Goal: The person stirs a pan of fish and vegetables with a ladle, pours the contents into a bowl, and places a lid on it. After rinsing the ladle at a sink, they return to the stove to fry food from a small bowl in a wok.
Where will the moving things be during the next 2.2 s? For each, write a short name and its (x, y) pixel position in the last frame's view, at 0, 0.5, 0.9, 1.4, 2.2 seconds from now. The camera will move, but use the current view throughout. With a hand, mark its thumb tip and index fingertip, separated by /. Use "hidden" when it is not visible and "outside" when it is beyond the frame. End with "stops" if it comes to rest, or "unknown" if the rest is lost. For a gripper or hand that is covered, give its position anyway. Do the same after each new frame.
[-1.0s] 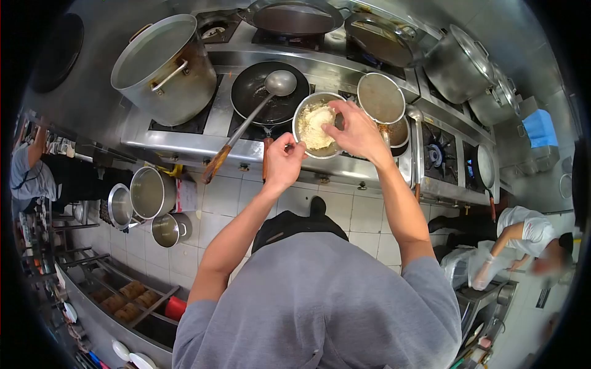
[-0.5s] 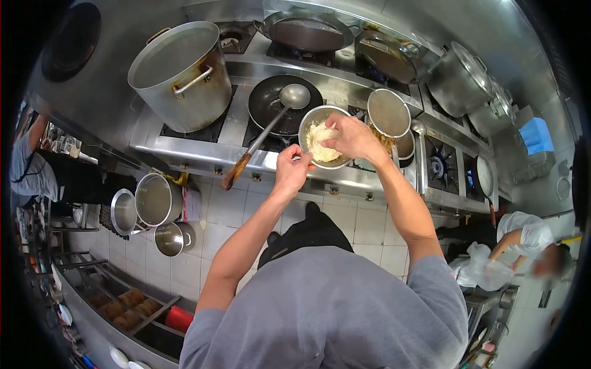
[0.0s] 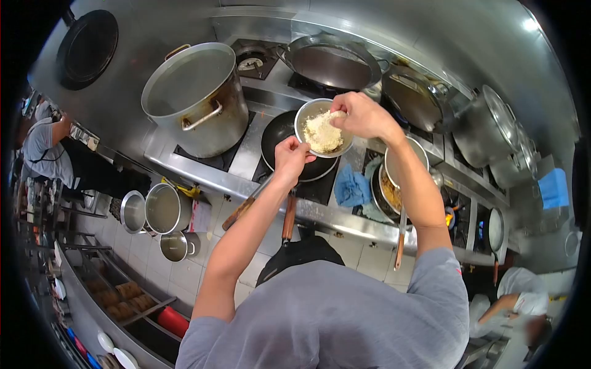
small metal bowl of battered food: (324, 128) (307, 98) (293, 110) (287, 119) (201, 218)
battered piece of food: (332, 119) (333, 54) (332, 71) (339, 74) (339, 74)
left hand: (308, 144)/(307, 148) (296, 113)/(295, 116) (283, 126)/(282, 130) (277, 137)/(275, 142) (184, 243)/(182, 248)
right hand: (336, 120)/(339, 111) (336, 50)/(338, 48) (336, 65)/(339, 63) (355, 61)/(357, 59) (303, 236)/(303, 238)

